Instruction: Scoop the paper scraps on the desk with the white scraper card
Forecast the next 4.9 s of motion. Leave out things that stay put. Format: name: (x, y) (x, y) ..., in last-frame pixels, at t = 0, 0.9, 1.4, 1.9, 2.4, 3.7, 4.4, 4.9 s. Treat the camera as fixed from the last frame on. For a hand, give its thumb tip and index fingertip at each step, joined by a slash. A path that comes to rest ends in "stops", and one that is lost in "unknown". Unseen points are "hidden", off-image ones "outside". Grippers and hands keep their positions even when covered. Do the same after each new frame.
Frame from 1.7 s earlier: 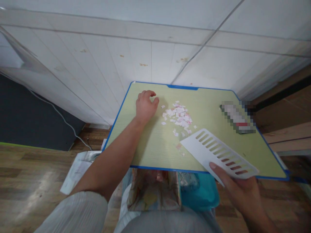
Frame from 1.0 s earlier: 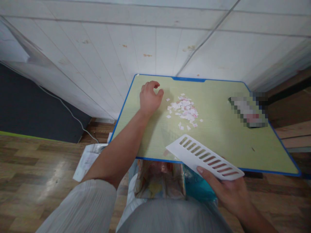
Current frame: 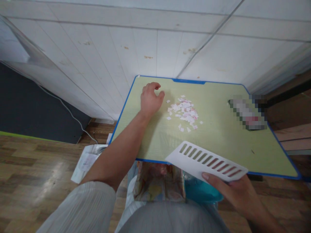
white slotted scraper card: (205, 164) (208, 147) (230, 135) (228, 138) (229, 137) (233, 139) (239, 128) (225, 134)
right hand: (204, 170)/(201, 163) (208, 154)/(205, 149) (225, 139)/(226, 137) (224, 142)/(226, 140) (224, 144)/(225, 141) (231, 145)/(233, 141) (236, 134)/(238, 130) (222, 139)/(222, 137)

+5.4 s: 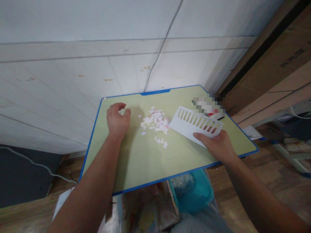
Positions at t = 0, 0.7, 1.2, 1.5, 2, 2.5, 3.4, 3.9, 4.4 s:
left hand: (128, 110)/(126, 107) (127, 111)/(126, 108) (127, 110)/(126, 106) (128, 111)/(127, 107) (129, 111)/(128, 107) (149, 119)/(150, 118) (166, 131)/(166, 132) (164, 129)/(165, 130) (166, 131)/(164, 134)

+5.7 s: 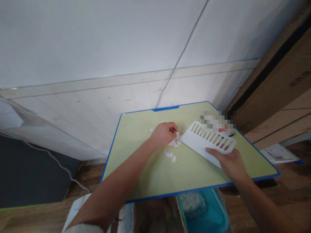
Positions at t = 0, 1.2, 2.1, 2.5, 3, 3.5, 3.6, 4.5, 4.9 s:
white slotted scraper card: (207, 142) (208, 143) (197, 144) (184, 138) (182, 144) (185, 137) stops
pile of paper scraps: (174, 138) (166, 135) (166, 135) (160, 135) (161, 135) (162, 135) stops
left hand: (173, 134)/(177, 134) (149, 129)/(150, 124) (145, 131)/(145, 126) (143, 132)/(146, 127) stops
right hand: (206, 148)/(207, 144) (207, 146)/(209, 142) (198, 152)/(200, 151) (186, 146)/(184, 144) (183, 147)/(181, 146) (185, 146)/(184, 143) (186, 148)/(184, 145) (181, 144)/(180, 141) (182, 146)/(180, 141)

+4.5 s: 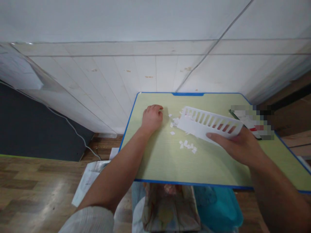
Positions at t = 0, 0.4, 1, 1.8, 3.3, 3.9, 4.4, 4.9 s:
white slotted scraper card: (208, 126) (211, 128) (215, 132) (216, 134) (246, 177) (272, 185) (254, 183) (275, 174)
pile of paper scraps: (180, 120) (182, 120) (184, 120) (185, 120) (189, 121) stops
small cluster of white paper scraps: (188, 146) (188, 146) (188, 146) (188, 146) (205, 173) (209, 172) (204, 171) (209, 172)
right hand: (207, 134)/(204, 130) (208, 137)/(204, 131) (212, 139)/(210, 135) (213, 144)/(209, 136) (251, 178)/(236, 169) (270, 192)/(266, 180) (251, 192)/(247, 177) (271, 181)/(266, 167)

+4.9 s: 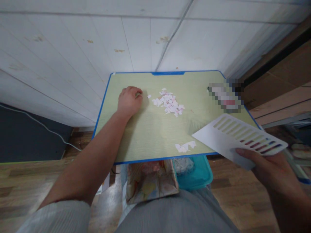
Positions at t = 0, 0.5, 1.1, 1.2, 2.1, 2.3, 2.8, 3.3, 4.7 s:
white slotted scraper card: (237, 140) (223, 140) (218, 150) (221, 152) (225, 157) (226, 157) (215, 103) (180, 96) (196, 116)
pile of paper scraps: (168, 103) (168, 103) (168, 103) (168, 103) (168, 103) (168, 103) (168, 103) (163, 106) (161, 104)
small cluster of white paper scraps: (185, 146) (185, 146) (185, 153) (186, 157) hidden hidden hidden hidden hidden
left hand: (139, 96)/(142, 94) (139, 96)/(142, 94) (139, 96)/(142, 94) (139, 96)/(142, 94) (139, 96)/(141, 94) (139, 96)/(141, 94) (138, 96)/(141, 94) (130, 90)/(134, 86) (132, 92)/(136, 90)
right hand: (233, 146)/(231, 135) (222, 146)/(219, 140) (231, 153)/(215, 146) (234, 155)/(218, 148) (230, 158)/(220, 155) (232, 160)/(222, 157) (213, 107)/(212, 104) (178, 102)/(176, 103) (195, 124)/(195, 122)

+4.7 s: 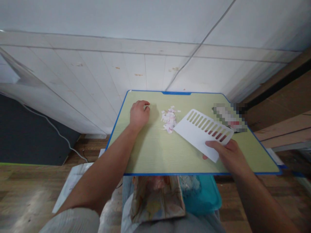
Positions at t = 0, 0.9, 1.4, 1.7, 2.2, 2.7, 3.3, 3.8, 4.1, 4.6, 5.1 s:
white slotted scraper card: (203, 134) (200, 133) (197, 137) (192, 139) (222, 154) (226, 157) (225, 155) (210, 153) (204, 160) (196, 135) (175, 112)
white paper scrap: hidden (163, 139) (163, 139) (161, 142) (184, 165) (193, 173) hidden hidden hidden hidden hidden
tan paper scrap: hidden hidden hidden hidden hidden hidden (190, 166) (175, 170) (171, 174) hidden hidden
right hand: (203, 142)/(202, 140) (200, 141)/(203, 148) (199, 144)/(203, 153) (193, 147)/(199, 158) (227, 161)/(225, 156) (231, 163)/(229, 160) (228, 161)/(229, 160) (212, 158)/(216, 163) (208, 165)/(211, 168) (196, 144)/(202, 146) (175, 118)/(175, 118)

